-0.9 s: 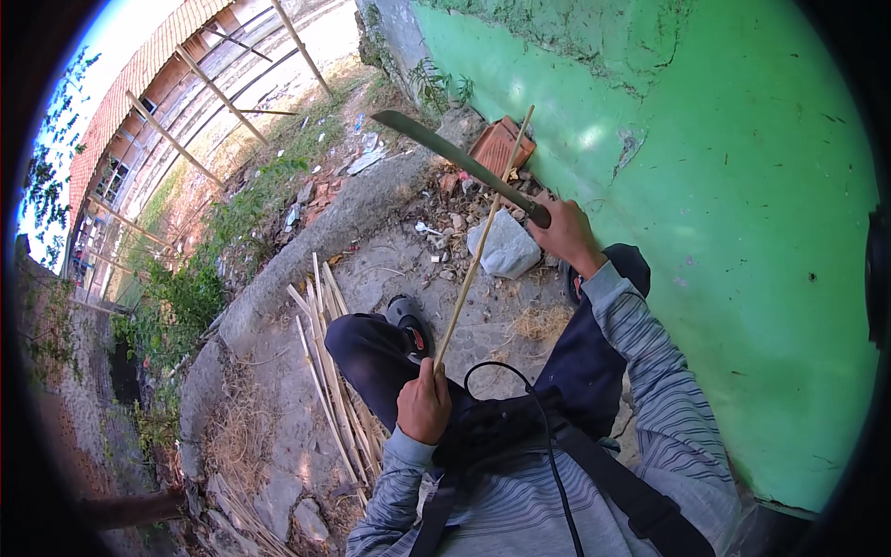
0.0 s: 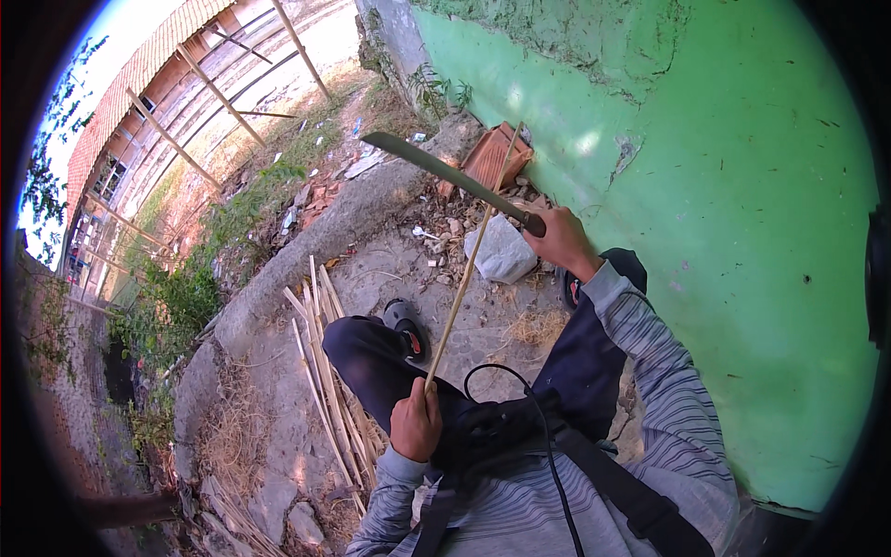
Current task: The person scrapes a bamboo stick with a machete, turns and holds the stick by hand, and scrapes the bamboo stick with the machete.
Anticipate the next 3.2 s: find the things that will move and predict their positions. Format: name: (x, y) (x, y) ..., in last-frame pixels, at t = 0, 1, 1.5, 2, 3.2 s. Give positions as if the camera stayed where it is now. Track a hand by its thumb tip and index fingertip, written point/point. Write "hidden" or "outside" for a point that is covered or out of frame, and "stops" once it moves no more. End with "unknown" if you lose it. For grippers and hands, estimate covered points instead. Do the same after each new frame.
machete with dark blade: (455, 177) (472, 146) (525, 127) (406, 312) (443, 193)
thin bamboo stick: (471, 262) (467, 275) (439, 251) (489, 217) (492, 236)
left hand: (434, 389)/(428, 392) (424, 408)/(418, 414) (409, 369)/(407, 374) (450, 352)/(447, 367) (450, 367)/(444, 393)
right hand: (531, 227)/(537, 223) (544, 194)/(552, 195) (552, 210)/(562, 221) (504, 322)/(511, 313) (523, 268)/(530, 260)

